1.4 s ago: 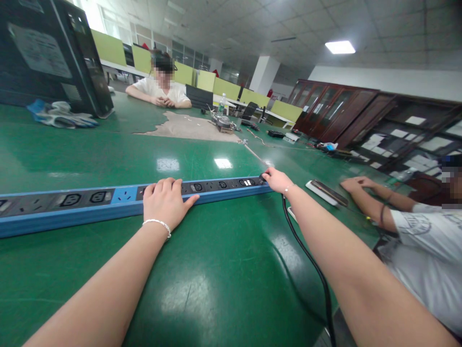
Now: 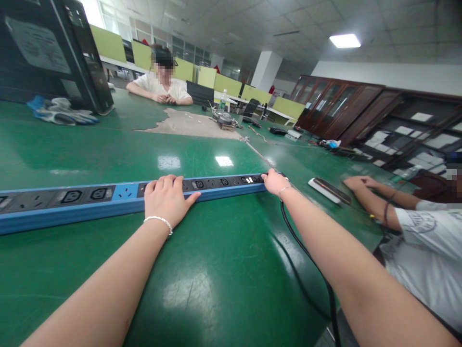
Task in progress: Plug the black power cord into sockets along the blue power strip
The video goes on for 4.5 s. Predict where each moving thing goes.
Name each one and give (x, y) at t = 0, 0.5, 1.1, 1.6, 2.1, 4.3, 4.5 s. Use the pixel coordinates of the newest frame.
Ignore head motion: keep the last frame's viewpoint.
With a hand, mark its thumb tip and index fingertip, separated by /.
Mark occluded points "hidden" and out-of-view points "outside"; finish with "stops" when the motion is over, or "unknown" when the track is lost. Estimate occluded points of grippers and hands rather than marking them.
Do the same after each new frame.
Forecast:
black power cord with plug: (300, 244) (305, 247) (307, 245) (324, 242) (320, 239) (316, 238) (316, 236)
right hand: (263, 175)/(267, 177) (262, 176)/(267, 178) (264, 173)/(267, 177) (286, 169)/(287, 175) (282, 170)/(286, 177) (267, 173)/(273, 177) (266, 173)/(272, 177)

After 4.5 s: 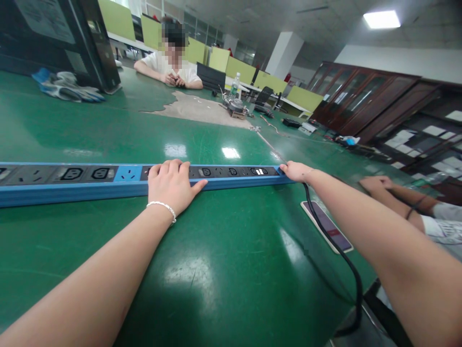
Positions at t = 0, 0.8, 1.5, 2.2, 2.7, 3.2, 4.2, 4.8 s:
black power cord with plug: (327, 236) (325, 235) (323, 235) (312, 226) (309, 222) stops
right hand: (278, 165)/(284, 170) (280, 166)/(284, 172) (292, 157)/(293, 166) (274, 162)/(279, 170) (271, 165)/(276, 172) (270, 165)/(276, 172) (271, 164)/(276, 172) (274, 165)/(277, 173)

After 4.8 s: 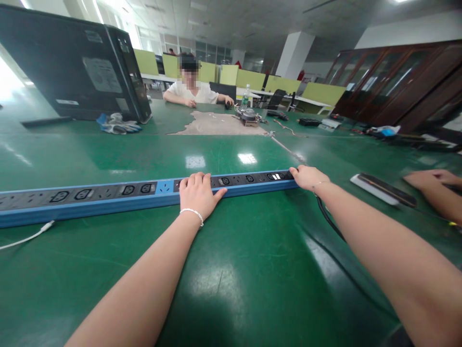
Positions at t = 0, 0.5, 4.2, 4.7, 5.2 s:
black power cord with plug: (334, 227) (352, 238) hidden hidden (306, 232)
left hand: (224, 189)/(210, 176) (224, 189)/(210, 175) (210, 192)/(199, 176) (205, 194)/(193, 176) (205, 194)/(193, 177)
right hand: (290, 169)/(295, 176) (299, 161)/(305, 170) unknown

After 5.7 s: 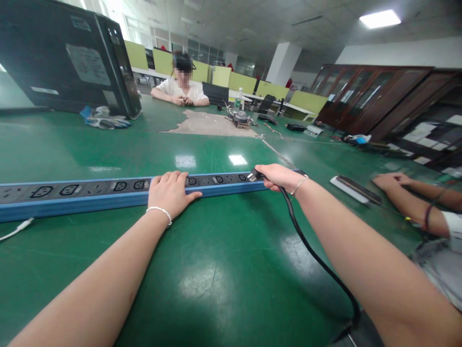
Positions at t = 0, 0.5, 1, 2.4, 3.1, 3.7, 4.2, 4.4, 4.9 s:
black power cord with plug: (308, 247) (266, 245) (252, 241) (239, 231) (235, 233) (231, 230) (231, 235) (235, 241) (232, 245)
left hand: (200, 192)/(188, 174) (201, 192)/(189, 174) (201, 192)/(189, 175) (200, 187)/(189, 175) (200, 188)/(188, 176) (198, 189)/(188, 176) (200, 190)/(189, 175) (201, 191)/(189, 174) (213, 176)/(205, 177)
right hand: (256, 167)/(258, 180) (213, 169)/(213, 173) (206, 169)/(208, 171) (202, 173)/(204, 175) (203, 173)/(204, 175) (203, 172)/(204, 175) (203, 171)/(206, 175) (214, 170)/(215, 177) (220, 176)/(216, 173)

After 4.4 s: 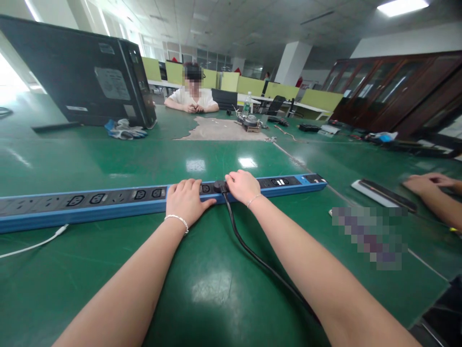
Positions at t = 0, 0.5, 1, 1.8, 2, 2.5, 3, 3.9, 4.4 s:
black power cord with plug: (249, 251) (247, 254) (246, 255) (244, 253) (242, 252) (241, 253) (234, 247) (171, 267) (167, 266)
left hand: (214, 198)/(202, 182) (226, 184)/(217, 184) (228, 182)/(219, 185) (224, 183)/(220, 185) (224, 182)/(219, 185) (222, 182)/(219, 183) (222, 153)/(214, 153) (172, 183)/(165, 186) (177, 185)/(167, 187)
right hand: (227, 177)/(227, 184) (232, 183)/(228, 180) stops

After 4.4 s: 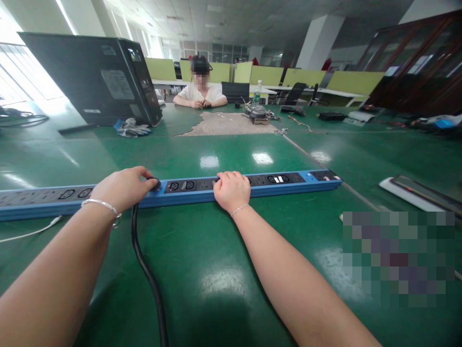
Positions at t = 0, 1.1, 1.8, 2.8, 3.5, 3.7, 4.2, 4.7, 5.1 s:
black power cord with plug: (142, 262) (152, 267) (157, 269) (158, 273) (153, 269) (152, 267) (157, 265) (88, 271) (83, 278)
left hand: (157, 181)/(151, 183) (161, 182)/(155, 182) (161, 183)/(155, 183) (159, 179)/(154, 181) (159, 180)/(151, 181) (159, 179)/(151, 181) (156, 175)/(145, 178) (90, 168)/(82, 172) (98, 184)/(93, 185)

